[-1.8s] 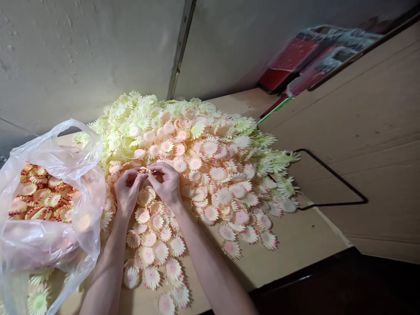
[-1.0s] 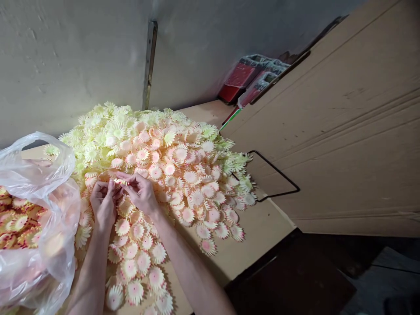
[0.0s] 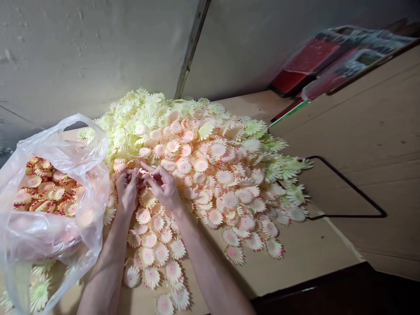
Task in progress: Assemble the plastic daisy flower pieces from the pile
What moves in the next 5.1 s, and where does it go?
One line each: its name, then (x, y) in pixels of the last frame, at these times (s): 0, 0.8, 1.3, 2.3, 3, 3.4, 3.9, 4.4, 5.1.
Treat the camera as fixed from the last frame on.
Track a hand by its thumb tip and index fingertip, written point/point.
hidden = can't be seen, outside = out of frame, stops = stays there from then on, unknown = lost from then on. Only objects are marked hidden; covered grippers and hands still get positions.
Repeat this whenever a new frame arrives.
red-tipped cream daisy piece: (142, 173) (147, 175) (148, 171) (151, 169) (156, 170) (183, 163) (168, 174) (151, 173) (146, 174)
red-tipped cream daisy piece: hidden hidden hidden hidden (145, 178) (129, 182) (142, 170) hidden hidden
left hand: (140, 168)/(136, 176) (142, 172)/(138, 179) (151, 174)/(145, 176) (151, 174)/(150, 182) (152, 180)/(149, 186) (132, 173)/(129, 191) (148, 172)/(147, 175) (146, 175)/(148, 171) (146, 172)/(144, 169)
right hand: (144, 176)/(152, 182) (157, 167)/(162, 175) (149, 171)/(155, 173) (153, 171)/(151, 174) (158, 167)/(152, 173) (176, 160)/(173, 168) (170, 172)/(177, 168) (149, 176)/(151, 177) (147, 179)/(150, 172)

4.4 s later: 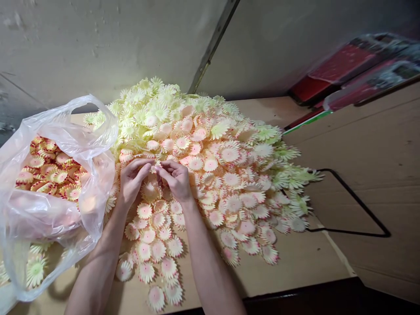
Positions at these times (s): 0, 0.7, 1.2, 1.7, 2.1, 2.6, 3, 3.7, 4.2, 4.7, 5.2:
right hand: (155, 168)/(156, 170) (152, 171)/(156, 165) (156, 169)/(159, 163) (161, 164)/(170, 156) (157, 167)/(166, 164) (159, 163)/(161, 159) (157, 166)/(160, 159) (157, 167)/(165, 161) (155, 170)/(163, 165) (155, 168)/(154, 171) (155, 169)/(155, 165)

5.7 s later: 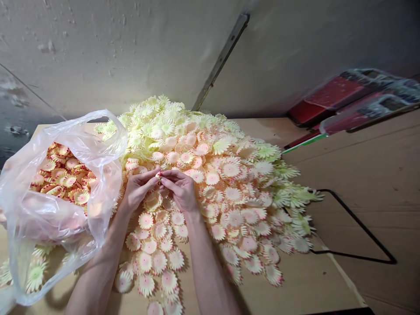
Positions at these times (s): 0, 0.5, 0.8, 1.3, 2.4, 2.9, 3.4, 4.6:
left hand: (160, 179)/(159, 170) (158, 176)/(158, 167) (154, 173)/(156, 168) (153, 172)/(156, 169) (151, 170)/(151, 172) (148, 165)/(144, 174) (148, 167)/(146, 172) (151, 173)/(145, 176)
right hand: (161, 179)/(162, 175) (161, 178)/(166, 177) (159, 180)/(166, 179) (157, 179)/(161, 179) (154, 178)/(158, 187) (151, 181)/(154, 187) (155, 179)/(160, 187) (152, 180)/(163, 192)

